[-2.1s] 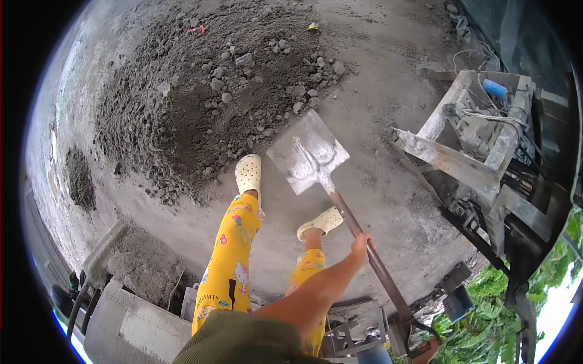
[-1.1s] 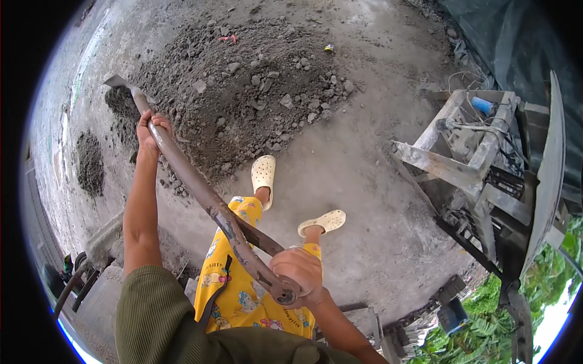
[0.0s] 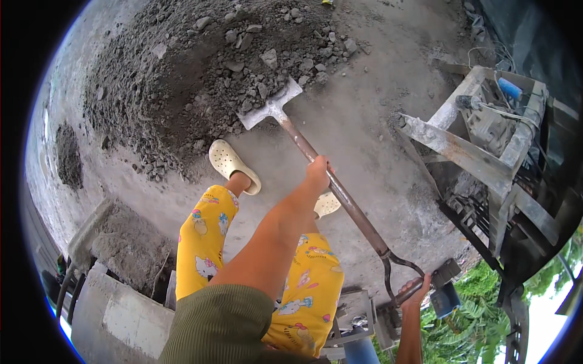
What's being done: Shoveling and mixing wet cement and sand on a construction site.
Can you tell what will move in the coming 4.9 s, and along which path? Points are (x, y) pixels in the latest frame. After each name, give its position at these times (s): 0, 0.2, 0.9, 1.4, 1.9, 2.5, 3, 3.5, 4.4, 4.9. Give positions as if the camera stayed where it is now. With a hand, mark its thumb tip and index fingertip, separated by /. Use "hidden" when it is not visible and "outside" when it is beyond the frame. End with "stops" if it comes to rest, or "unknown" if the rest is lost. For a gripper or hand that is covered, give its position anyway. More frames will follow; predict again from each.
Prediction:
metal shovel with D-handle: (326, 175) (316, 176) (116, 223) (327, 193) (368, 190) (326, 166) (138, 161) (354, 227) (347, 134) (179, 198)
left hand: (326, 158)/(328, 162) (318, 158)/(318, 160) (87, 107)/(88, 114) (321, 154)/(316, 159) (374, 178)/(372, 182) (325, 143)/(323, 148) (107, 75)/(114, 79) (363, 217)/(361, 220) (347, 110)/(344, 113) (122, 94)/(129, 99)
right hand: (429, 272)/(416, 283) (415, 280)/(401, 288) outside/(265, 341) (404, 298)/(388, 302) (448, 298)/(433, 306) (439, 282)/(424, 287) (325, 353)/(347, 328) (396, 347)/(381, 351) (463, 269)/(446, 278) (334, 326)/(344, 311)

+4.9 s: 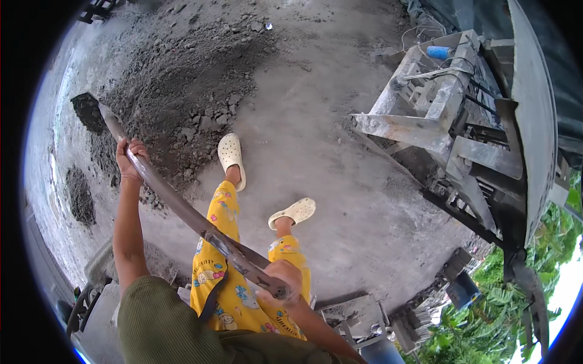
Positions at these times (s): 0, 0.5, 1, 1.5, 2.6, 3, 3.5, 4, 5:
metal shovel with D-handle: (159, 187) (278, 189) (274, 185) (236, 224) (326, 232) (258, 204) (241, 227) (137, 225) (332, 202)
left hand: (128, 137)/(133, 140) (274, 162)/(272, 167) (276, 170)/(275, 173) (227, 201)/(227, 206) (325, 218)/(325, 226) (260, 185)/(260, 191) (232, 205)/(233, 209) (121, 196)/(122, 200) (335, 194)/(334, 199)
right hand: (263, 285)/(274, 275) (393, 287)/(376, 292) (406, 244)/(394, 259) (365, 289)/(351, 299) (458, 299)/(447, 308) (396, 249)/(390, 262) (366, 273)/(359, 282) (223, 249)/(222, 258) (456, 307)/(439, 313)

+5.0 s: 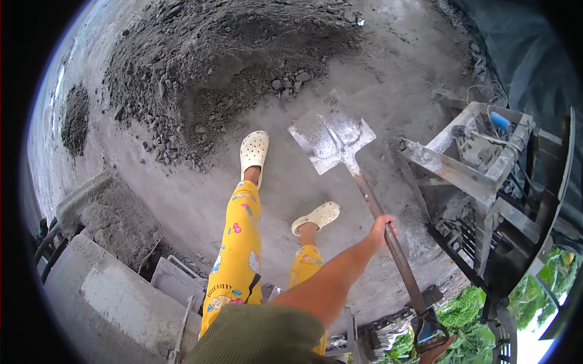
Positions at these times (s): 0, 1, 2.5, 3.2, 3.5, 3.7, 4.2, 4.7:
metal shovel with D-handle: (380, 218) (192, 162) (359, 167) (164, 170) (141, 173) (209, 181) (369, 247) (302, 183)
left hand: (389, 213)/(386, 217) (188, 133)/(185, 137) (375, 172)/(373, 177) (160, 141)/(158, 147) (122, 137)/(123, 142) (186, 146)/(184, 150) (374, 230)/(372, 234) (294, 153)/(293, 157)
right hand: (456, 332)/(440, 335) (334, 252)/(320, 265) (457, 282)/(443, 284) (295, 254)/(288, 271) (293, 227)/(287, 237) (353, 240)/(343, 250) (457, 335)/(443, 343) (421, 262)/(406, 273)

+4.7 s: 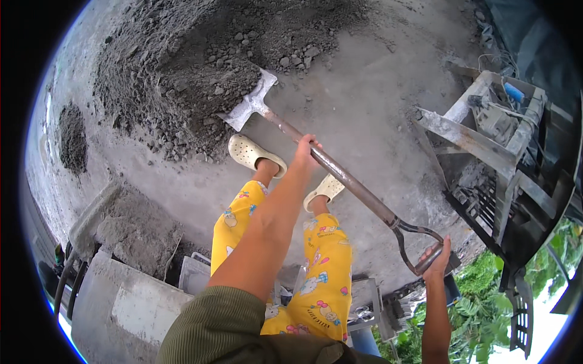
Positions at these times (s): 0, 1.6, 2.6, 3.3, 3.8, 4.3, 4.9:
metal shovel with D-handle: (328, 164) (407, 209) (268, 103) (398, 221) (366, 108) (257, 123) (362, 190)
left hand: (314, 132)/(313, 137) (412, 201)/(409, 205) (188, 49)/(187, 58) (411, 220)/(409, 224) (358, 70)/(356, 74) (190, 53)/(188, 63) (362, 170)/(361, 173)
right hand: (452, 235)/(439, 247) (463, 314)/(455, 314) (426, 229)/(414, 213) (435, 353)/(422, 353) (474, 218)/(462, 224) (402, 272)/(395, 254) (419, 307)/(404, 311)

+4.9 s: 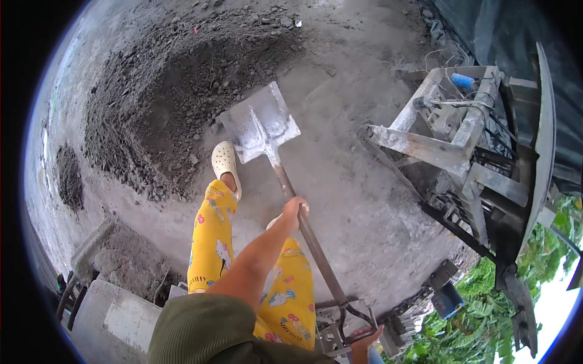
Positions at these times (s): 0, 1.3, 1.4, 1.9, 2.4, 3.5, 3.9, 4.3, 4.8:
metal shovel with D-handle: (300, 215) (135, 151) (164, 156) (324, 226) (307, 139) (237, 163) (316, 206) (315, 111) (243, 128)
left hand: (297, 196)/(297, 199) (101, 108)/(103, 115) (129, 108)/(130, 114) (328, 213)/(327, 217) (302, 117)/(301, 121) (229, 139)/(228, 143) (323, 194)/(321, 198) (309, 90)/(308, 93) (239, 100)/(236, 104)
right hand: (384, 322)/(368, 326) (275, 264)/(284, 234) (324, 265)/(317, 252) (399, 329)/(384, 333) (419, 229)/(405, 239) (358, 276)/(341, 278) (385, 324)/(368, 329) (407, 205)/(393, 215) (363, 238)/(348, 245)

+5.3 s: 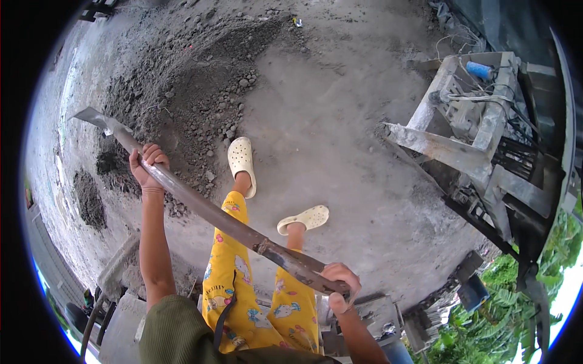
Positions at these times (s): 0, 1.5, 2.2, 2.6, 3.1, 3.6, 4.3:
metal shovel with D-handle: (187, 197) (351, 181) (357, 213) (348, 212) (358, 223) (362, 232) (337, 241)
right hand: (325, 299)/(327, 283) (513, 296)/(490, 316) (471, 333)/(449, 346) (451, 318)/(434, 328) (442, 309)/(426, 319) (440, 313)/(426, 320) (402, 339)/(398, 344)

